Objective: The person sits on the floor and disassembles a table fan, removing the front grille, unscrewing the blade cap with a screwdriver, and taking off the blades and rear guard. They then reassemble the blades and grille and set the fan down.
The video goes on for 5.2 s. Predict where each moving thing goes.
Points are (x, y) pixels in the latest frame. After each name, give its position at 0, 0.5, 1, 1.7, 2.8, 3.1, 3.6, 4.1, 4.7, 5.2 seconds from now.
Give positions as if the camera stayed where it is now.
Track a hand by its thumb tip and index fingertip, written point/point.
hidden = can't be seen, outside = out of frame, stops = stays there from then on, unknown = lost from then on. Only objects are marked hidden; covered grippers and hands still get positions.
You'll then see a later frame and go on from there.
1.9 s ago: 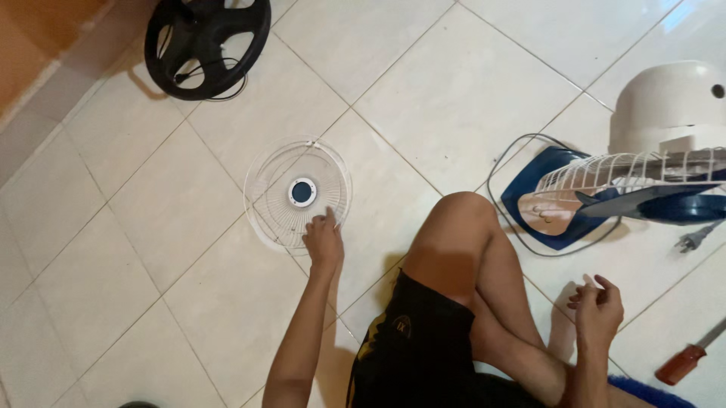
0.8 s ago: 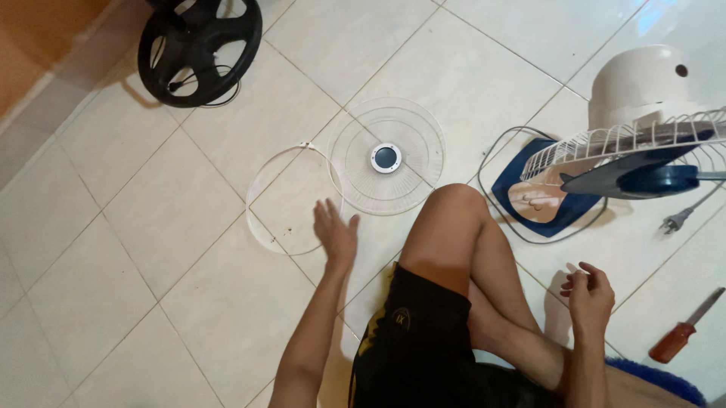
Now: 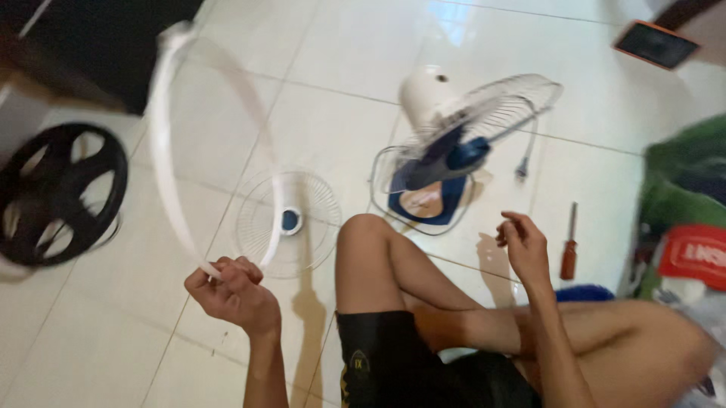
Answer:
white plastic grille rim ring: (218, 153) (310, 118) outside (523, 220) (474, 155) (467, 151) (470, 152) (488, 148) (493, 149) (485, 144)
white and blue table fan: (442, 150) (442, 150) (442, 150) (442, 150) (442, 150) (447, 152) (456, 153) (472, 148) (474, 148) (469, 145)
left hand: (225, 263)/(221, 269) (190, 284)/(191, 266) (417, 209)/(427, 177) (444, 232)/(450, 222) (391, 183)/(387, 157) (384, 179)/(382, 156) (375, 161)/(376, 139) (390, 144)/(393, 123) (392, 146)/(394, 125) (382, 166)/(383, 154)
right hand: (507, 224)/(503, 215) (542, 236)/(534, 226) (548, 243)/(535, 239) (577, 252)/(579, 242) (552, 108)/(550, 97) (539, 107)/(536, 95) (553, 135)/(554, 124) (572, 143)/(575, 135) (575, 138)/(578, 131) (550, 150)/(552, 150)

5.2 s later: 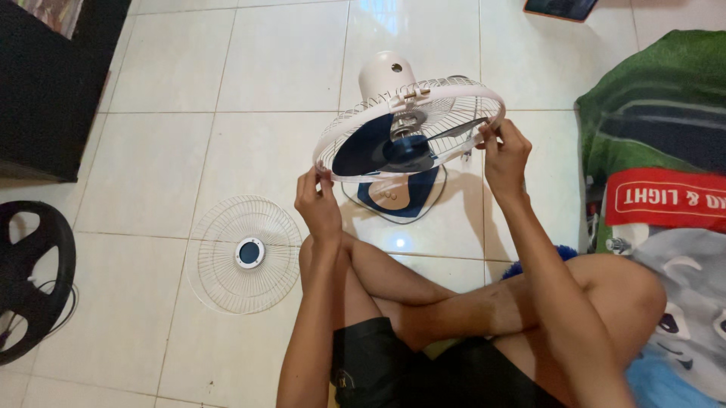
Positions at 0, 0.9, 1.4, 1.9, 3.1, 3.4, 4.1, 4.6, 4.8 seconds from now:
white wire front grille with blue hub: (250, 253) (250, 253) (250, 253) (250, 253) (235, 241) (286, 275) (432, 289) (413, 206) (423, 210)
left hand: (323, 175)/(321, 163) (346, 179)/(342, 172) (353, 177)/(352, 176) (329, 217)/(322, 207) (230, 327)/(227, 314) (300, 351)/(300, 341) (353, 285)/(367, 275) (317, 233)/(337, 232) (330, 236)/(345, 229)
right hand: (482, 124)/(485, 123) (455, 145)/(456, 141) (444, 156)/(443, 149) (460, 195)/(458, 187) (389, 245)/(379, 238) (369, 288)/(352, 254) (498, 218)/(486, 228) (514, 212)/(496, 198) (524, 200)/(501, 186)

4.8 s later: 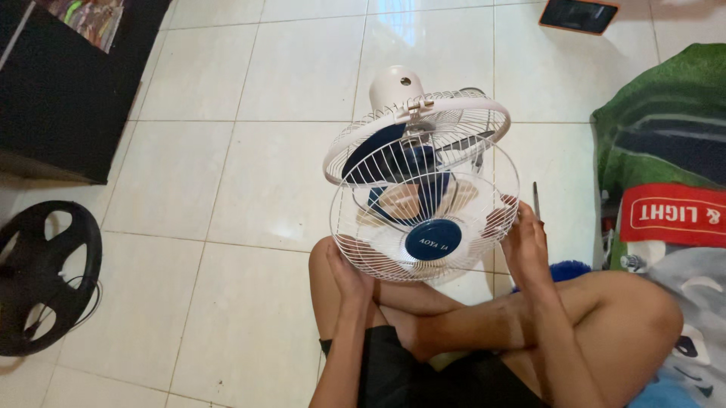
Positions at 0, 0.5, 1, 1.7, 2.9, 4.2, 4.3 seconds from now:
white wire front grille with blue hub: (428, 220) (434, 192) (424, 185) (421, 167) (424, 158) (418, 150) (417, 150)
left hand: (335, 243)/(350, 237) (335, 209)/(330, 200) (332, 210)/(332, 200) (327, 186)/(334, 166) (313, 189)/(337, 160) (337, 185)/(324, 159) (332, 184)/(324, 161)
right hand: (530, 213)/(508, 199) (535, 179)/(525, 148) (514, 173)/(512, 151) (517, 142)/(509, 116) (521, 128)/(504, 120) (513, 133)/(509, 119) (512, 130)/(508, 122)

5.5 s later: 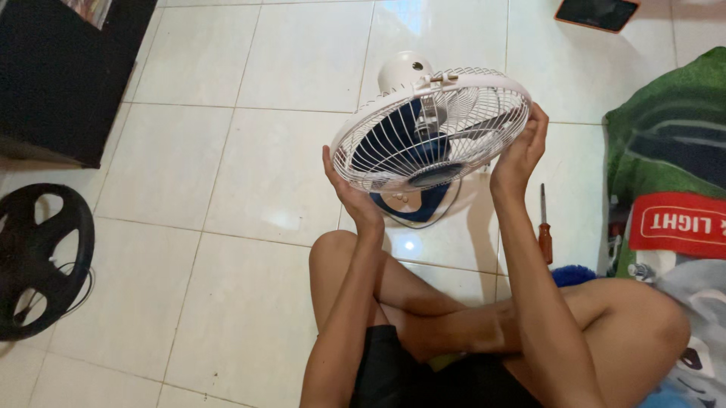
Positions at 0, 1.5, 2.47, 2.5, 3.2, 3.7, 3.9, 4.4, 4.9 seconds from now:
left hand: (344, 172)/(327, 148) (352, 172)/(344, 163) (340, 166)/(337, 145) (339, 166)/(338, 143) (354, 175)/(336, 150) (370, 180)/(352, 159) (379, 185)/(360, 159) (378, 183)/(369, 170) (381, 186)/(352, 164)
right hand: (535, 121)/(524, 103) (549, 113)/(533, 97) (542, 111)/(527, 98) (541, 111)/(526, 98) (541, 111)/(528, 97) (537, 123)/(516, 106) (519, 135)/(500, 119) (512, 144)/(482, 134) (516, 141)/(502, 131)

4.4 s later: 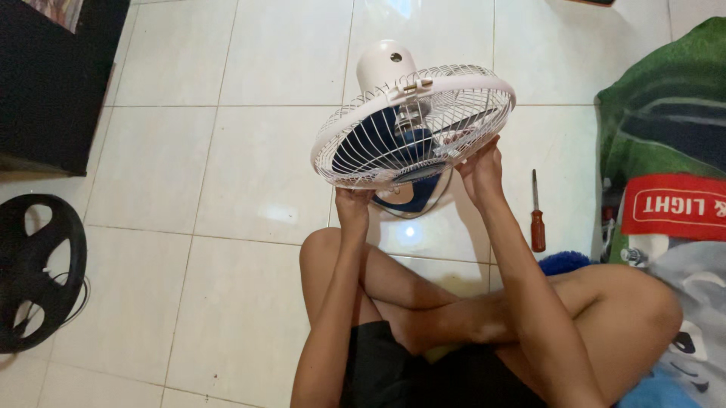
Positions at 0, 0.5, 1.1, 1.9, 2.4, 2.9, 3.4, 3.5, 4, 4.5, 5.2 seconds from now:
red-handled screwdriver: (537, 211) (537, 211) (537, 211) (537, 211) (537, 211) (537, 211) (537, 211) (537, 211) (537, 211) (537, 211) (533, 185)
left hand: (365, 180)/(355, 167) (367, 184)/(337, 163) (338, 177)/(316, 157) (396, 165)/(347, 87) (384, 179)/(354, 89) (386, 171)/(359, 91) (395, 161)/(352, 85) (393, 161)/(352, 89) (387, 170)/(335, 100) (343, 201)/(314, 186) (403, 202)/(396, 179)
right hand: (499, 134)/(469, 124) (503, 132)/(489, 121) (512, 119)/(503, 108) (415, 159)/(425, 64) (452, 156)/(467, 58) (455, 155)/(474, 55) (463, 142)/(479, 43) (462, 145)/(478, 45) (473, 148)/(514, 49) (522, 225)/(542, 226) (524, 189)/(536, 198)

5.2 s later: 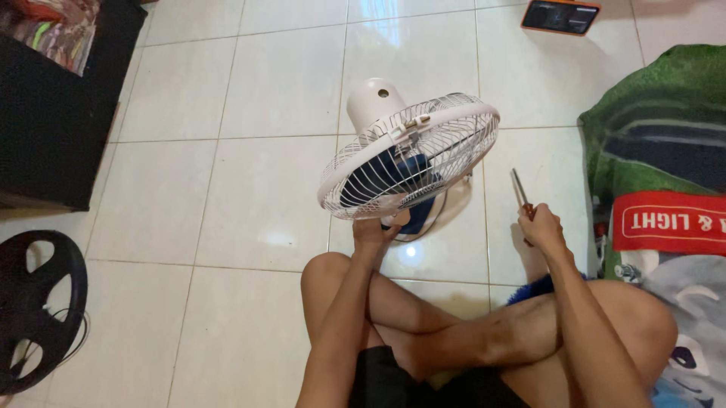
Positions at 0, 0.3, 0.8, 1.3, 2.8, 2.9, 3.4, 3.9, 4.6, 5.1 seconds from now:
white wire front grille with blue hub: (413, 167) (433, 179) (484, 193) (493, 193) (439, 240) (448, 238) (460, 255) (453, 264) (456, 270) (452, 265)
white plastic grille rim ring: (408, 159) (428, 171) (470, 188) (480, 188) (460, 236) (469, 233) (482, 251) (475, 260) stops
white and blue table fan: (399, 156) (409, 168) (433, 188) (435, 191) (417, 247) (424, 243) (429, 256) (424, 262) stops
red-handled screwdriver: (525, 205) (491, 207) hidden hidden (512, 225) (514, 226) (497, 212) (485, 211) (488, 213) (492, 211)
left hand: (400, 226)/(392, 204) (413, 240)/(404, 211) (456, 276)/(449, 258) (359, 212)/(329, 160) (411, 150)/(424, 129) (414, 149)/(426, 136) (406, 144)/(419, 142) (411, 147)/(422, 143) stops
right hand: (517, 210)/(530, 217) (484, 210)/(476, 219) (461, 218)/(462, 209) (466, 210)/(461, 204) (534, 256)/(555, 230) (533, 259)/(555, 236) (517, 245)/(540, 219) (502, 249)/(536, 223) (521, 269)/(546, 242) (520, 265)/(565, 242)

